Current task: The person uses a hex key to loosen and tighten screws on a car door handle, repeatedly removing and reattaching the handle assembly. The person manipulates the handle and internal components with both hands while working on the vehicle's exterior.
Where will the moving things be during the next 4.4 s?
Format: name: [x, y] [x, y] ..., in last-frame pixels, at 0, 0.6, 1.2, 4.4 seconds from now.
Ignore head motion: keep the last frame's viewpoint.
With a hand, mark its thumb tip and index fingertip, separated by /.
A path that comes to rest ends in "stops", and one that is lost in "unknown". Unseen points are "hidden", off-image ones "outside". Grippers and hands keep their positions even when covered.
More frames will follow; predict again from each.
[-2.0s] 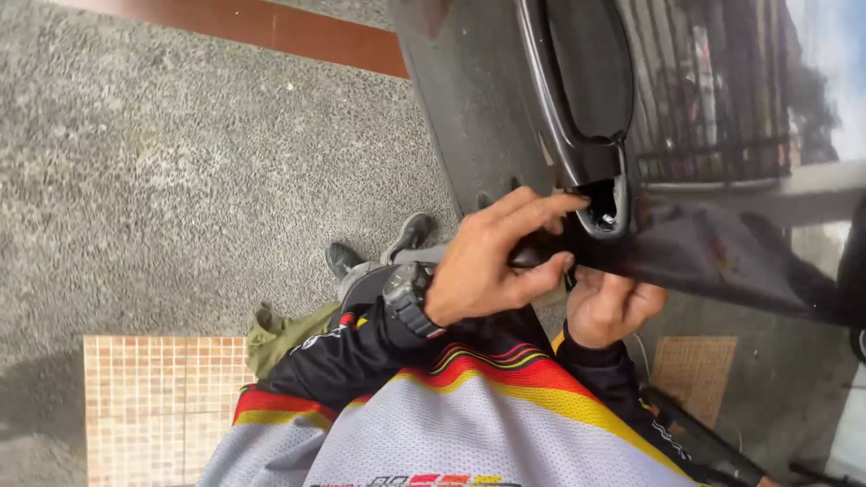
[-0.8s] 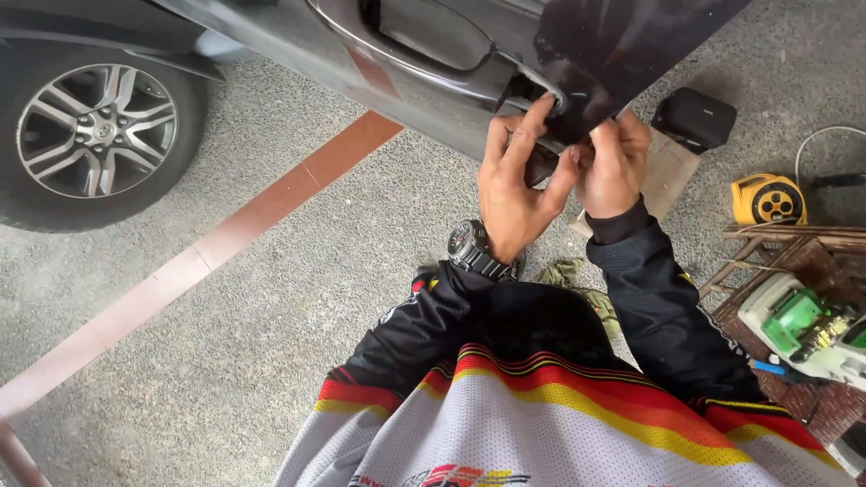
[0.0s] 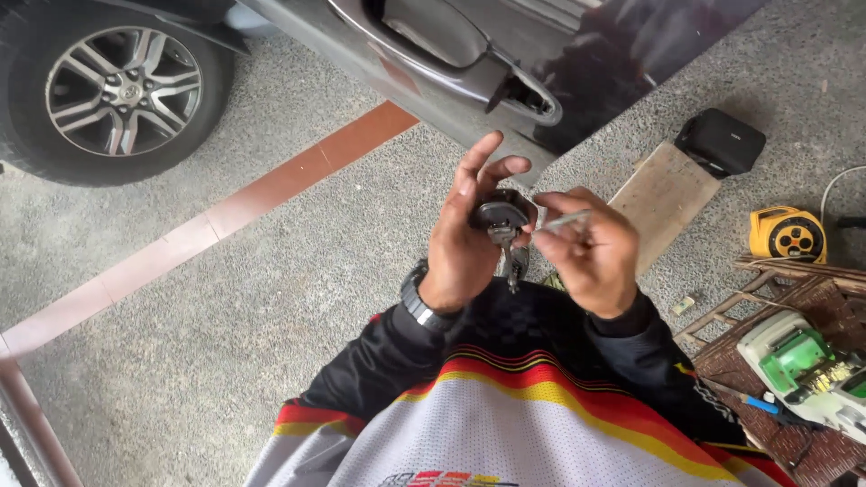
silver L-shaped hex key: [564, 221] [511, 246] [484, 311] [512, 206]
lock cylinder with dark end cap: [502, 219] [477, 266] [475, 304] [495, 167]
dark glossy car door handle: [419, 65] [419, 65] [419, 65] [384, 94]
left hand: [471, 192]/[495, 140] [461, 297]/[510, 196] [483, 265]/[499, 284] [451, 149]/[425, 119]
right hand: [541, 230]/[538, 197] [467, 276]/[508, 228] [444, 308]/[511, 296] [475, 161]/[513, 176]

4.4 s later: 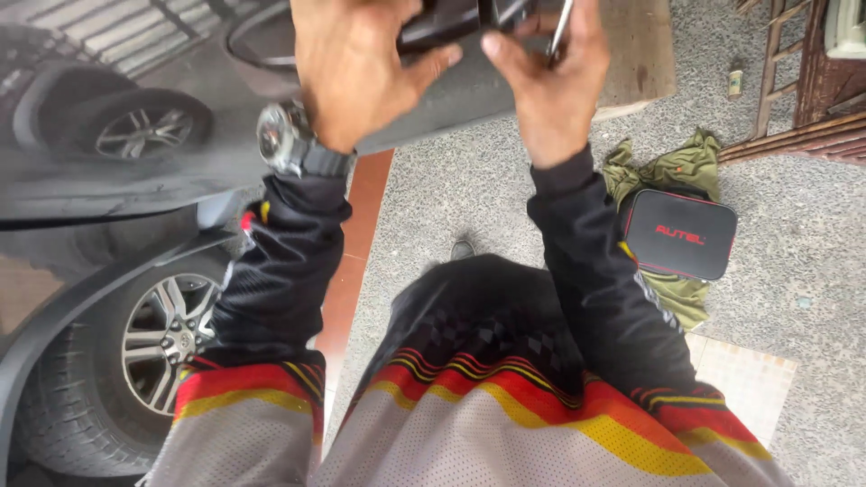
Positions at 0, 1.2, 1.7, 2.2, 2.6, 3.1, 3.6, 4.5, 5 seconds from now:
silver L-shaped hex key: [560, 27] [571, 1] [574, 2] [576, 8] outside outside [579, 2] outside outside
lock cylinder with dark end cap: [511, 11] outside outside outside outside outside outside outside outside
dark glossy car door handle: [359, 41] [361, 12] [365, 11] [367, 11] [366, 15] [367, 17] [351, 18] stops
right hand: [485, 34]/outside outside outside/[529, 13] outside outside outside outside outside outside

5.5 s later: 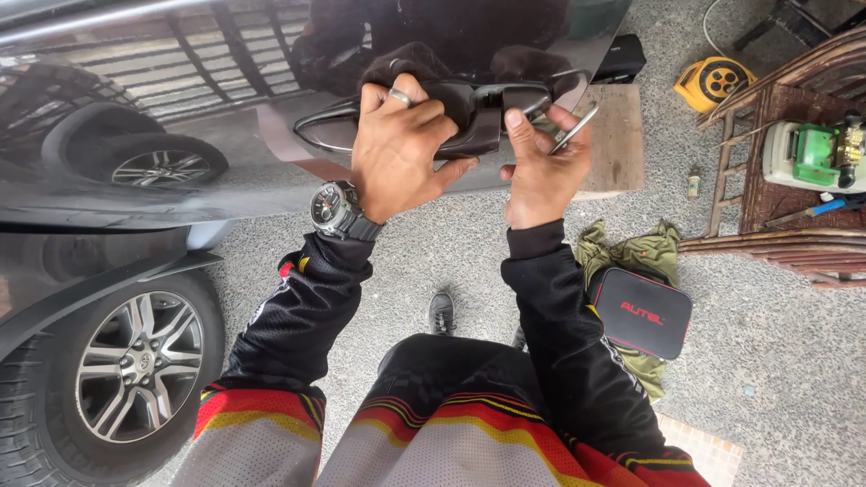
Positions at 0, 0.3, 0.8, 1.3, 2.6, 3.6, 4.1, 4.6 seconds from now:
silver L-shaped hex key: [575, 129] [575, 127] [575, 131] [531, 134] [543, 153] [625, 104] [636, 105] [619, 107]
dark glossy car door handle: [402, 134] [400, 131] [401, 131] [401, 131] [398, 121] [423, 101] [416, 122] [416, 122]
dark gray car door: [304, 88] [304, 88] [304, 88] [304, 88] [304, 88] [419, 62] [434, 82] [450, 93]
left hand: [477, 161]/[439, 142] [478, 161]/[439, 143] [477, 154]/[440, 137] [476, 162]/[442, 135] [496, 149]/[444, 125] [549, 88]/[479, 86] [521, 104]/[536, 124] [523, 87]/[539, 107]
right hand: [511, 113]/[544, 111] [512, 116]/[544, 112] [518, 120]/[547, 105] [515, 134]/[534, 93] [522, 112]/[542, 99] [535, 102]/[564, 87] [584, 100]/[584, 71] [583, 106]/[571, 79]

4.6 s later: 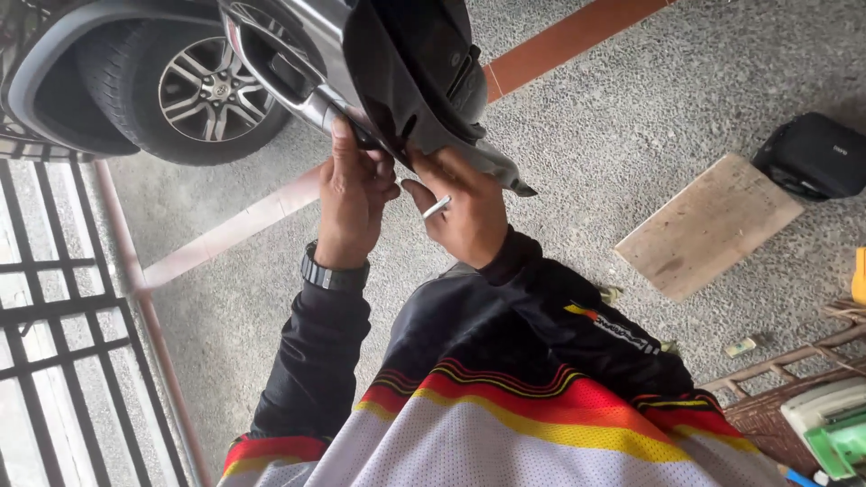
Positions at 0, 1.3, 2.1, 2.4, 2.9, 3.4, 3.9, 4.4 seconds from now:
silver L-shaped hex key: [436, 208] [563, 191] [470, 170] [413, 173] [378, 156] [365, 164] [437, 152] [430, 185]
lock cylinder with dark end cap: [349, 124] [333, 119] [353, 132] [348, 128] [335, 124] [329, 129] [358, 110] [351, 132]
dark glossy car door handle: [273, 81] [273, 81] [282, 91] [271, 81] [265, 75] [261, 66] [268, 57] [287, 112]
dark gray car door: [379, 68] [382, 77] [376, 50] [367, 50] [260, 73] [247, 71] [361, 42] [394, 80]
left hand: [337, 121]/[383, 148] [340, 138]/[385, 154] [354, 157]/[317, 91] [323, 152]/[308, 103] [326, 161]/[295, 113] [330, 146]/[309, 95] [342, 132]/[289, 82] [335, 144]/[354, 148]
right hand: [401, 180]/[402, 148] [548, 183]/[539, 174] [401, 211]/[446, 180] [345, 161]/[423, 139] [324, 142]/[398, 127] [318, 136]/[370, 120] [378, 149]/[409, 147] [406, 175]/[397, 161]

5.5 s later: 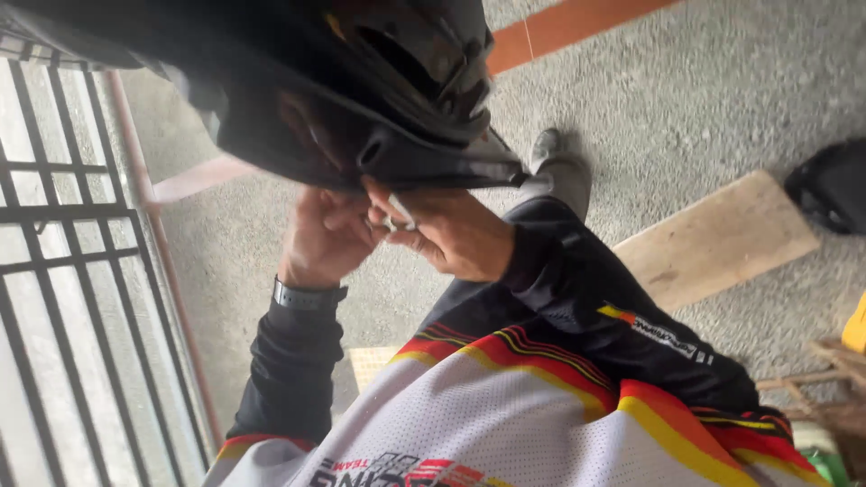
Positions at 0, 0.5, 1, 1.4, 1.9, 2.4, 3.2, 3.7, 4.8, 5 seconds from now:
silver L-shaped hex key: [402, 212] [452, 254] [444, 180] [391, 220] [388, 212] [381, 206] [386, 212] [417, 208] [443, 195] [436, 203]
lock cylinder with dark end cap: hidden [293, 167] [296, 168] [284, 178] [288, 182] [291, 173] [306, 157] [320, 152] [326, 155] [319, 155]
dark gray car door: [352, 81] [252, 103] [263, 140] [324, 189] [333, 188] [316, 163] [281, 89] [248, 28] stops
left hand: [315, 171]/[352, 204] [281, 189]/[346, 232] [276, 193]/[335, 234] [263, 206]/[374, 222] [271, 205]/[361, 214] [273, 192]/[346, 193] [286, 171]/[330, 173] [293, 166]/[343, 161] [294, 173]/[343, 159] [287, 174]/[348, 163]
right hand: [382, 242]/[355, 183] [426, 254]/[412, 248] [482, 237]/[467, 218] [446, 226]/[440, 218] [431, 223]/[423, 207] [428, 220]/[414, 210] [428, 247]/[422, 231] [461, 203]/[444, 194] [478, 255]/[473, 199] [473, 198]/[471, 206]

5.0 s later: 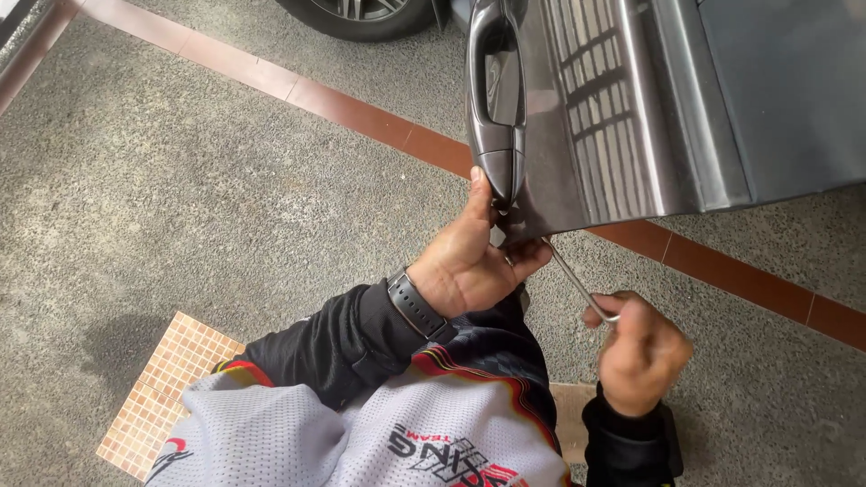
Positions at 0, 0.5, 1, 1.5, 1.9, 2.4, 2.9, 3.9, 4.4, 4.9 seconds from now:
silver L-shaped hex key: [578, 284] [589, 274] [588, 270] [585, 282] [582, 264] [579, 264] [614, 281] [601, 276] [596, 270] [572, 256]
dark gray car door: [663, 108] [663, 108] [663, 108] [663, 108] [663, 108] [666, 119] [590, 199] [526, 163] [547, 174] [562, 174]
left hand: [475, 167]/[520, 200] [476, 172]/[515, 197] [478, 172]/[513, 188] [475, 172]/[515, 186] [478, 172]/[517, 199] [475, 168]/[516, 196] [481, 162]/[507, 205] [462, 182]/[464, 202] [483, 192]/[491, 176] [550, 269]/[569, 245]
right hand: [629, 306]/[600, 305] [613, 302]/[598, 296] [596, 329]/[610, 288] [595, 303]/[602, 266] [608, 287]/[618, 273] [623, 301]/[604, 278] [617, 299]/[672, 287] [627, 287]/[642, 272] [616, 289]/[618, 308] [599, 277]/[577, 306]

